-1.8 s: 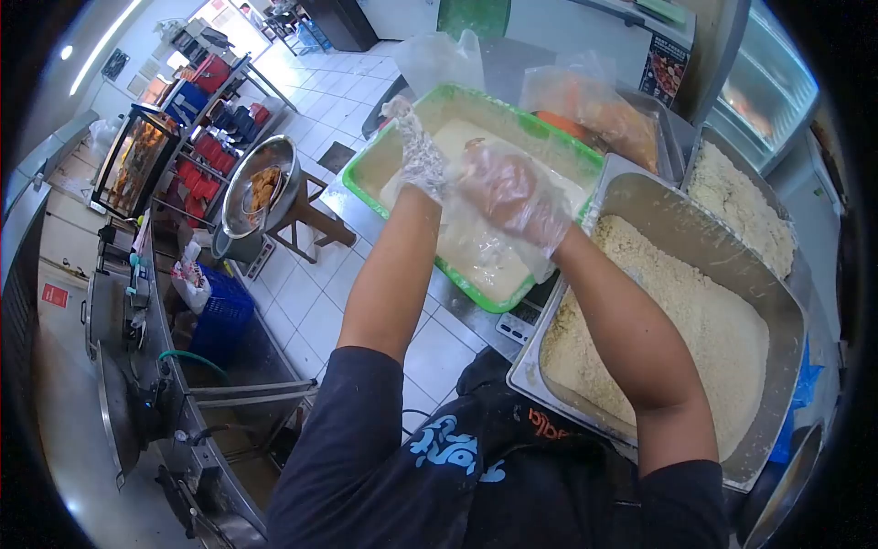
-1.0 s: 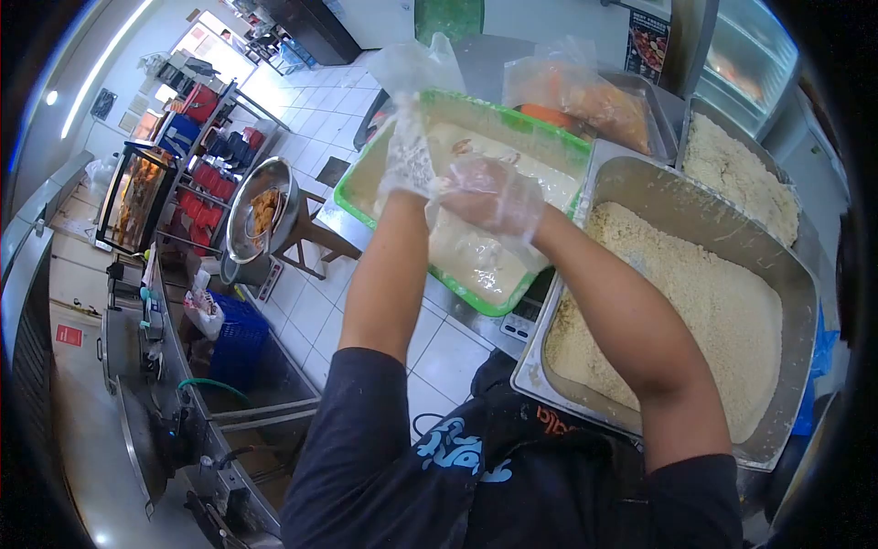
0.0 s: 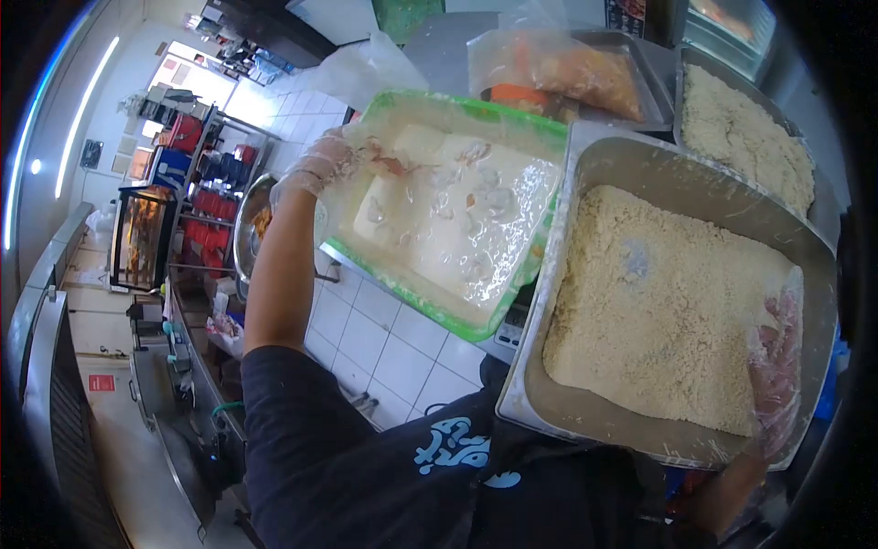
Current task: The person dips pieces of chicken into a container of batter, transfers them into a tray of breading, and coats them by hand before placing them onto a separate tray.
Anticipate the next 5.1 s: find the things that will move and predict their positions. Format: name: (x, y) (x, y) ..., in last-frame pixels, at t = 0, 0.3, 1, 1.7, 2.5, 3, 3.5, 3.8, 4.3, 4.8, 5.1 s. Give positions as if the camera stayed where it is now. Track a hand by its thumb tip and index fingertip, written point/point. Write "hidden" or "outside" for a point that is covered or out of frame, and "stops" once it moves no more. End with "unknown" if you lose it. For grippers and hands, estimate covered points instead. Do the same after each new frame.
chicken piece: (387, 163) (420, 230) (353, 194) (420, 205) (388, 204) (406, 213) (366, 224) (373, 204) (371, 194) (338, 102) (641, 248)
left hand: (376, 154)/(372, 150) (435, 230)/(423, 218) (348, 169)/(340, 166) (406, 188)/(421, 184) (377, 167)/(371, 162) (396, 206)/(394, 204) (341, 195)/(341, 189) (340, 204)/(353, 185) (328, 191)/(350, 154) (496, 201)/(534, 143) (648, 241)/(663, 217)
right hand: (754, 355)/(781, 299) (754, 361)/(769, 308) (756, 356)/(770, 311) (758, 364)/(774, 325) (760, 364)/(775, 328) (782, 365)/(799, 331) (811, 379)/(826, 351) (775, 370)/(790, 345) (738, 343)/(744, 308) (752, 314)/(754, 284) (764, 307)/(767, 281)

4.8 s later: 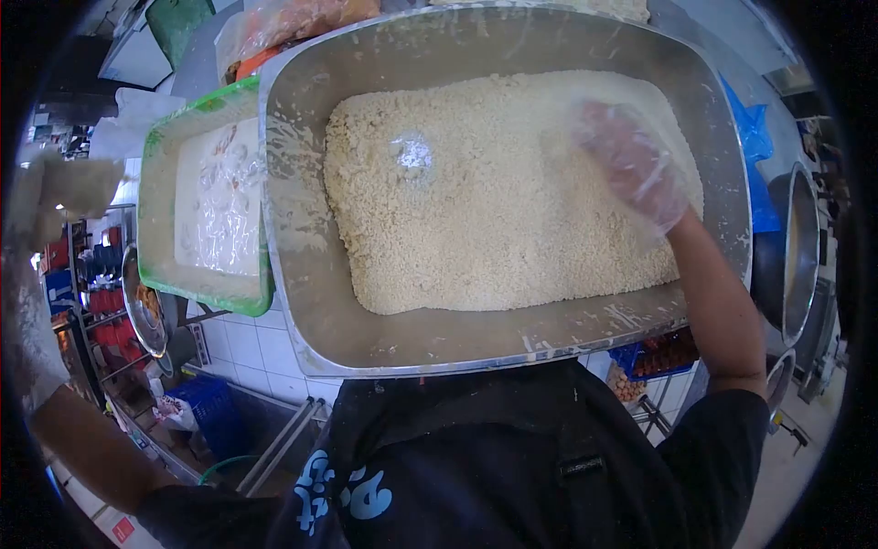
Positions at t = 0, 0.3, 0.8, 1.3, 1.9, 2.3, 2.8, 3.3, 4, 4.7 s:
chicken piece: (82, 185) (444, 142) (506, 199) (506, 199) (506, 199) (498, 196) (489, 192) (480, 188) (484, 194) hidden
left hand: (118, 216)/(119, 154) (326, 134)/(344, 98) (147, 204)/(146, 175) (191, 194)/(191, 187) (206, 205)/(201, 193) (199, 195)/(202, 187) (208, 205)/(208, 195) (215, 207)/(214, 196) stops
right hand: (590, 148)/(576, 113) (601, 134)/(596, 104) (507, 252)/(519, 242) (367, 183)/(361, 220) (330, 281)/(336, 255) (484, 126)/(444, 151) (405, 198)/(393, 158) (422, 232)/(427, 191) (486, 240)/(414, 210) (345, 237)/(355, 262)

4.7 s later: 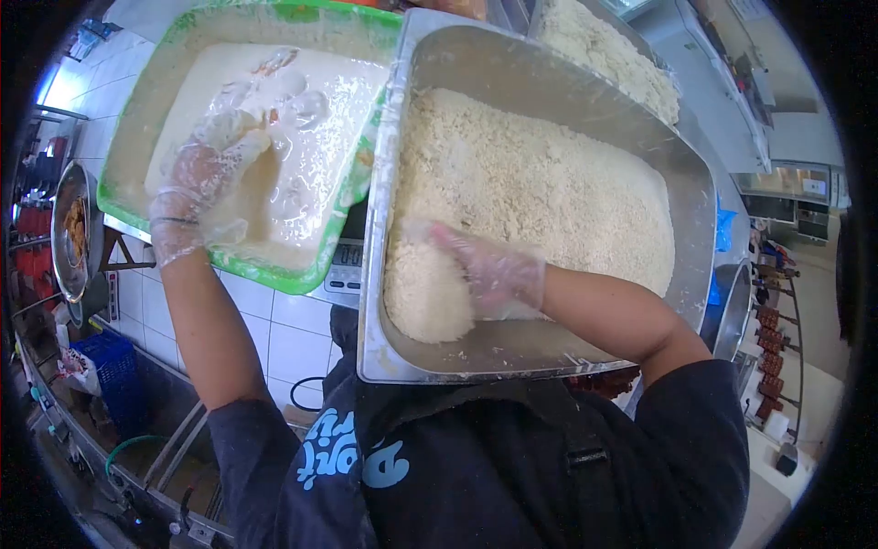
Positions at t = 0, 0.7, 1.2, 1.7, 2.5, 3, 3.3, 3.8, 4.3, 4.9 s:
chicken piece: hidden hidden hidden hidden hidden (470, 183) (460, 179) (477, 224) (650, 73) (653, 65)
left hand: (255, 143)/(247, 128) (248, 143)/(243, 130) (257, 156)/(255, 136) (257, 147)/(254, 132) (256, 151)/(259, 139) (254, 155)/(255, 139) (257, 148)/(252, 137) (251, 147)/(246, 137) (250, 140)/(248, 128) (228, 155)/(230, 142)
right hand: (426, 228)/(402, 254) (434, 184)/(433, 137) (456, 209)/(457, 159) (464, 288)/(456, 260) (443, 228)/(452, 176) (482, 192)/(454, 150) (499, 199)/(453, 161) (499, 202)/(489, 184) (780, 159)/(760, 100) (714, 71)/(704, 49)

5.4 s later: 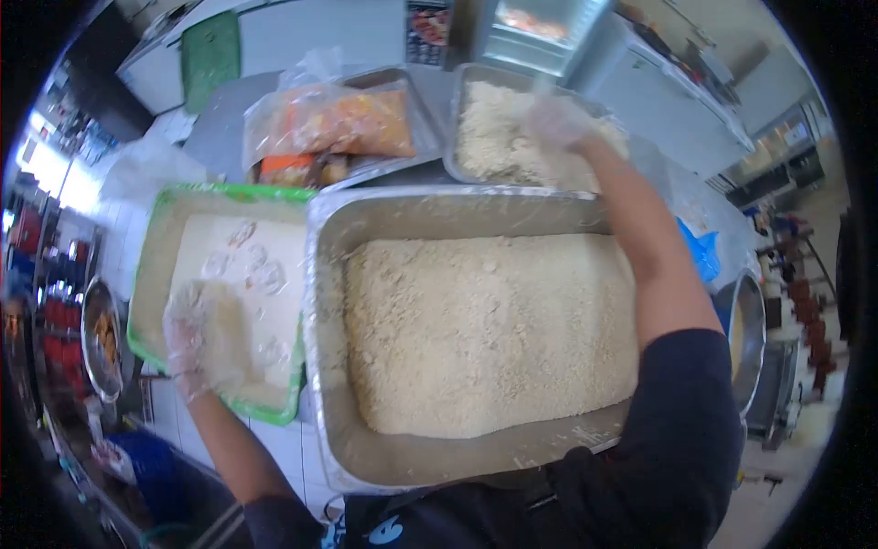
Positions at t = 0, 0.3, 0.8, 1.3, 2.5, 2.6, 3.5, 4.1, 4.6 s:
chicken piece: hidden hidden (241, 283) (249, 307) (212, 310) (205, 310) (185, 311) (234, 317) (165, 296)
left hand: (201, 301)/(198, 290) (182, 296)/(178, 276) (230, 306)/(229, 291) (229, 324)/(231, 307) (206, 332)/(207, 317) (199, 318)/(199, 306) (173, 284)/(170, 285) (230, 300)/(230, 288) (153, 276)/(150, 271)
right hand: (533, 118)/(534, 97) (602, 166)/(601, 134) (642, 311)/(650, 278) (647, 314)/(659, 278) (632, 327)/(662, 271) (630, 330)/(655, 272) (614, 349)/(652, 263) (616, 362)/(657, 277) (618, 353)/(656, 271)

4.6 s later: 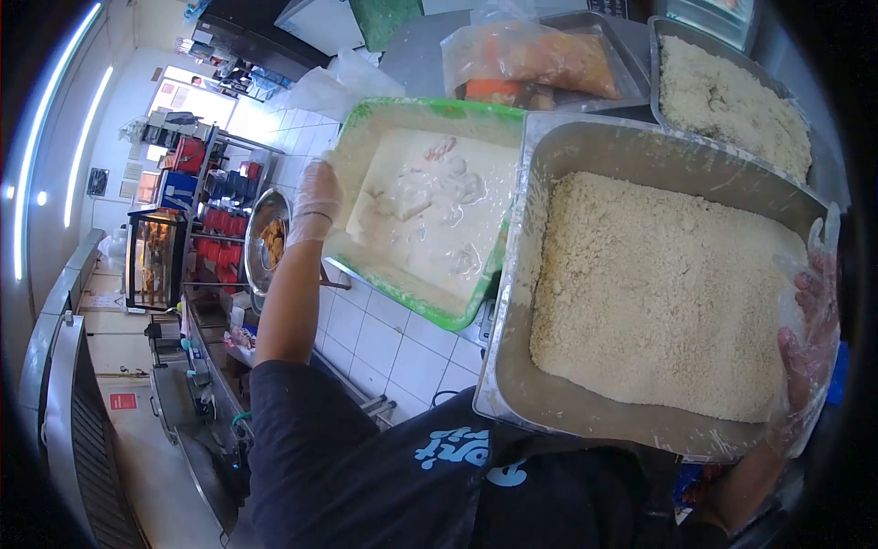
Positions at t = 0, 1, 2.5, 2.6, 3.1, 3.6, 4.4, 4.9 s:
chicken piece: (354, 192) (377, 221) (299, 196) (319, 191) (653, 322) (653, 322) hidden hidden
left hand: (343, 175)/(340, 171) (359, 191)/(341, 187) (268, 191)/(263, 184) (278, 183)/(274, 175) (522, 239)/(527, 220) (390, 184)/(387, 173) (411, 185)/(414, 174) (414, 188)/(416, 175)
right hand: (784, 331)/(826, 256) (778, 333)/(821, 260) (796, 294)/(807, 244) (795, 289)/(803, 245) (733, 321)/(738, 317) (562, 322)/(565, 327) (550, 321)/(542, 307) (662, 260)/(664, 228)

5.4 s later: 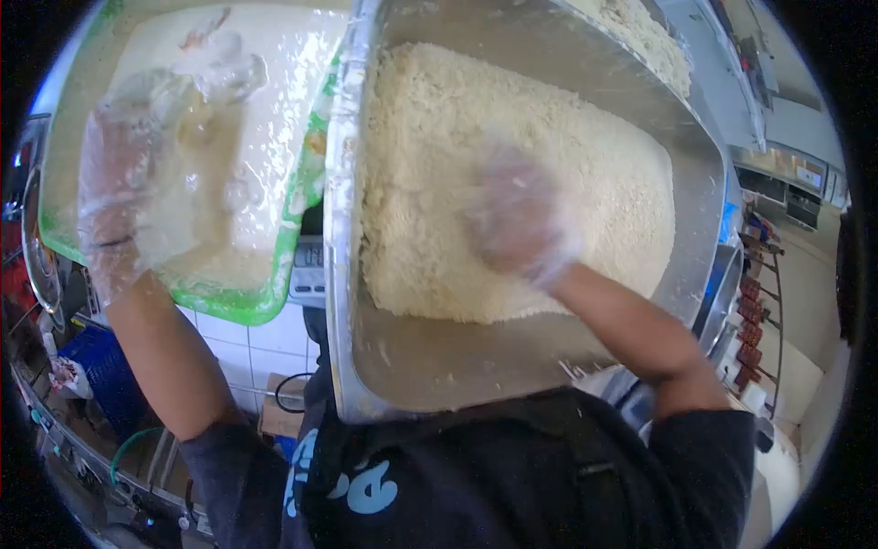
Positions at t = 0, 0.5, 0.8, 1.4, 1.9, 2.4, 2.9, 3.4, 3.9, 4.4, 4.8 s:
chicken piece: hidden (514, 220) (511, 247) (478, 207) hidden hidden hidden hidden hidden hidden hidden
left hand: (166, 94)/(166, 77) (172, 88)/(172, 70) (173, 91)/(171, 73) (176, 91)/(175, 74) (182, 102)/(180, 84) (183, 102)/(183, 85) (187, 105)/(186, 87) (192, 104)/(192, 87) (195, 106)/(195, 89) (201, 119)/(200, 101) (206, 109)/(206, 92)
right hand: (463, 197)/(468, 152) (491, 191)/(484, 178) (535, 276)/(498, 221) (526, 268)/(522, 258) (566, 136)/(495, 146) (543, 153)/(543, 97) (423, 177)/(435, 120) (392, 295)/(381, 236) (533, 199)/(510, 160) (446, 120)/(446, 60) (416, 164)/(430, 103)

